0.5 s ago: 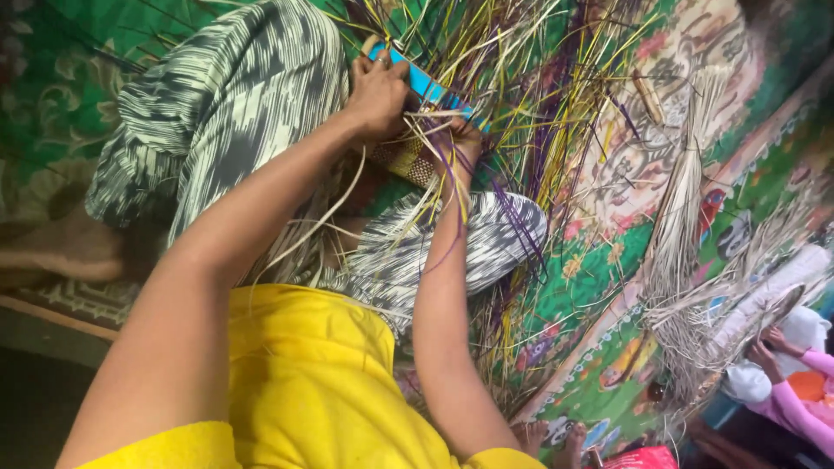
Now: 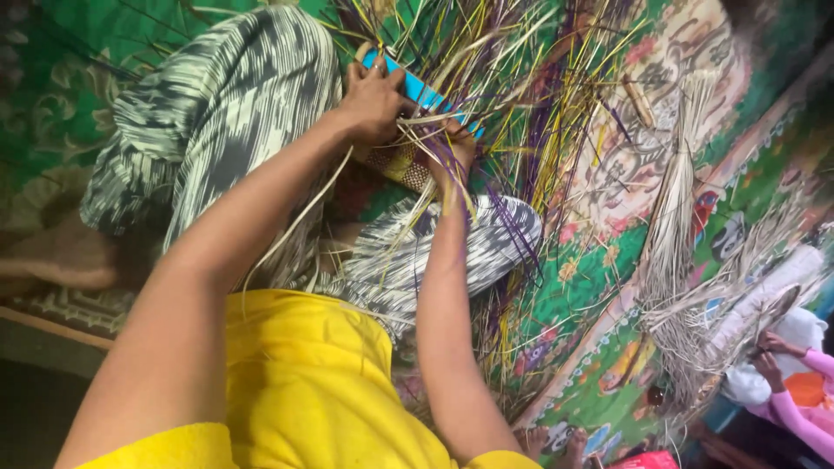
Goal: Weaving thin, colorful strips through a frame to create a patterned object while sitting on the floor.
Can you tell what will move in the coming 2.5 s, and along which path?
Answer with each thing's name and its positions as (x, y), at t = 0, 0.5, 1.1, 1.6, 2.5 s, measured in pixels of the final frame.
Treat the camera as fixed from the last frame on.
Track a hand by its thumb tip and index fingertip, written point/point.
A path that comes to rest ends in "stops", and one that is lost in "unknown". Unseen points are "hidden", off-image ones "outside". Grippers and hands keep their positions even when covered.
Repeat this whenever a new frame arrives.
left hand: (390, 115)/(412, 115) (396, 107)/(404, 99) (399, 128)/(408, 128) (403, 115)/(407, 115) (399, 126)/(402, 127)
right hand: (430, 130)/(435, 127) (437, 120)/(439, 114) (453, 110)/(459, 97) (425, 132)/(427, 124) (423, 166)/(421, 172)

